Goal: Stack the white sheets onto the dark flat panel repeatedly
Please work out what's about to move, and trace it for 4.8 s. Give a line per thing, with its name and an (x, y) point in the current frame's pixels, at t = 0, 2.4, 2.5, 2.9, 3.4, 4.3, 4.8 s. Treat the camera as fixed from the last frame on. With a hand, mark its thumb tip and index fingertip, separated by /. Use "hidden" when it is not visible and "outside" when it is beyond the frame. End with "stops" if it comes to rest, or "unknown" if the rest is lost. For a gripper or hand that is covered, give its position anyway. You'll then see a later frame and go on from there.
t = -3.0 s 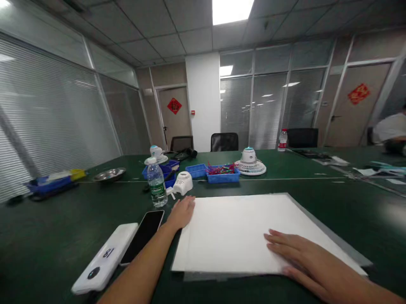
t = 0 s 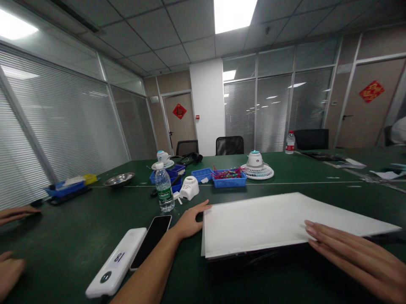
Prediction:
dark flat panel: (266, 258) (400, 217) (375, 213) (311, 261) (260, 236) (261, 242) (261, 242)
opaque white sheet: (273, 223) hidden hidden (398, 201) stops
translucent film sheet: (273, 223) hidden hidden outside outside (396, 204) (356, 202)
left hand: (210, 221)/(214, 206) (215, 217)/(213, 207) (216, 216)/(214, 208) (212, 205)/(214, 205) (216, 215)/(214, 207) (218, 219)/(213, 205) (209, 211)/(210, 207)
right hand: (345, 257)/(315, 241) outside outside outside (379, 218)/(394, 208) (379, 224)/(384, 232) unknown

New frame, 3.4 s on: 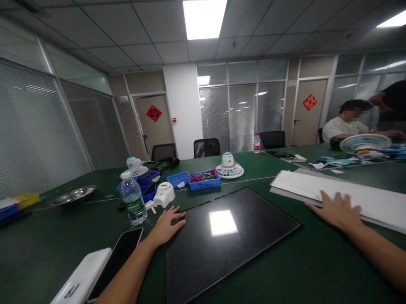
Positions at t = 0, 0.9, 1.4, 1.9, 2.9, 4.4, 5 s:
dark flat panel: (225, 232) (232, 279) stops
translucent film sheet: (343, 194) (308, 190) (286, 192) (263, 193) (222, 239) stops
left hand: (185, 220)/(185, 213) (187, 224)/(184, 211) (179, 218)/(181, 213) (177, 217)/(179, 213) (182, 219)/(181, 207) (176, 219)/(177, 214) (179, 218)/(180, 214)
right hand: (305, 200)/(314, 192) (307, 205)/(310, 210) unknown

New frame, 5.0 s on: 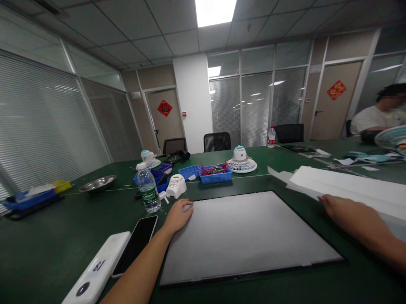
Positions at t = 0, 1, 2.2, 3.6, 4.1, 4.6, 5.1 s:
opaque white sheet: (352, 187) (352, 187) hidden (236, 235) stops
translucent film sheet: (333, 198) (238, 231) (240, 232) hidden hidden hidden hidden
translucent film sheet: hidden (350, 191) (350, 191) (350, 191) (350, 191) (350, 191) (345, 199)
left hand: (192, 208)/(193, 205) (193, 207)/(192, 199) (183, 211)/(191, 203) (192, 209)/(191, 197) (192, 207)/(192, 201) stops
right hand: (322, 203)/(325, 207) (286, 271)/(262, 240) unknown

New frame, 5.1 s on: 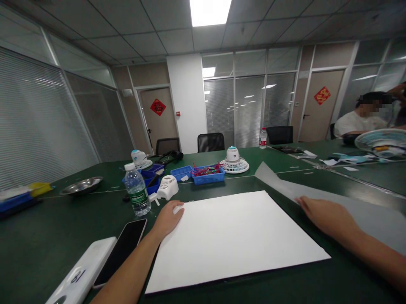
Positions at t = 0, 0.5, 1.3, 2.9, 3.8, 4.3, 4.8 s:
dark flat panel: (220, 283) (220, 283) hidden (239, 244) (246, 238) (296, 228) (353, 217)
opaque white sheet: (228, 235) (228, 235) (228, 235) (244, 211) (245, 210) hidden hidden
translucent film sheet: (330, 203) (229, 230) (224, 235) (238, 212) (243, 211) hidden hidden
left hand: (182, 209)/(184, 205) (183, 210)/(182, 203) (181, 211)/(184, 204) (181, 225)/(189, 206) (188, 227)/(191, 210) (178, 214)/(181, 205) (183, 213)/(184, 206)
right hand: (300, 204)/(302, 209) (269, 292)/(243, 247) (274, 279)/(253, 252) (308, 230)/(289, 221) (297, 224)/(288, 217) unknown

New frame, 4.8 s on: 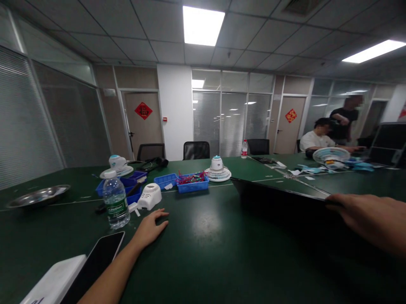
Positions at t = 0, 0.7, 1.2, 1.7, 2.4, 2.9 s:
dark flat panel: (298, 215) (300, 203) (238, 253) (218, 239) stops
translucent film sheet: hidden hidden (307, 188) (307, 188) (307, 188) (304, 198)
left hand: (167, 222)/(168, 215) (168, 221)/(169, 215) (166, 210)/(169, 211) (171, 218)/(172, 214) (173, 219)/(175, 210) (168, 217)/(171, 214)
right hand: (340, 211)/(329, 204) (329, 191)/(319, 183) outside (293, 200)/(295, 198) (293, 204)/(302, 202) (295, 208)/(290, 206)

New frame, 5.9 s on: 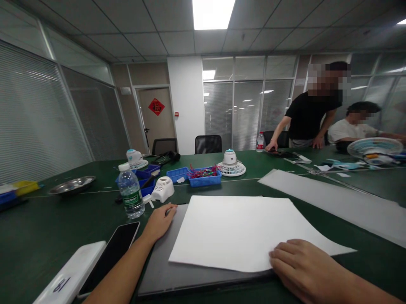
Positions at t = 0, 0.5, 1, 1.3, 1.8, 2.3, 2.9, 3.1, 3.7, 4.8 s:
translucent film sheet: (339, 203) (339, 203) (339, 203) (339, 203) (331, 199) (240, 231) (223, 238) stops
left hand: (176, 207)/(179, 208) (178, 217)/(181, 205) (183, 216)/(183, 207) (182, 216)/(183, 208) (180, 217)/(181, 207) (180, 210)/(181, 208) (178, 215)/(177, 201) (179, 215)/(180, 205) (182, 214)/(181, 207) (183, 216)/(182, 207)

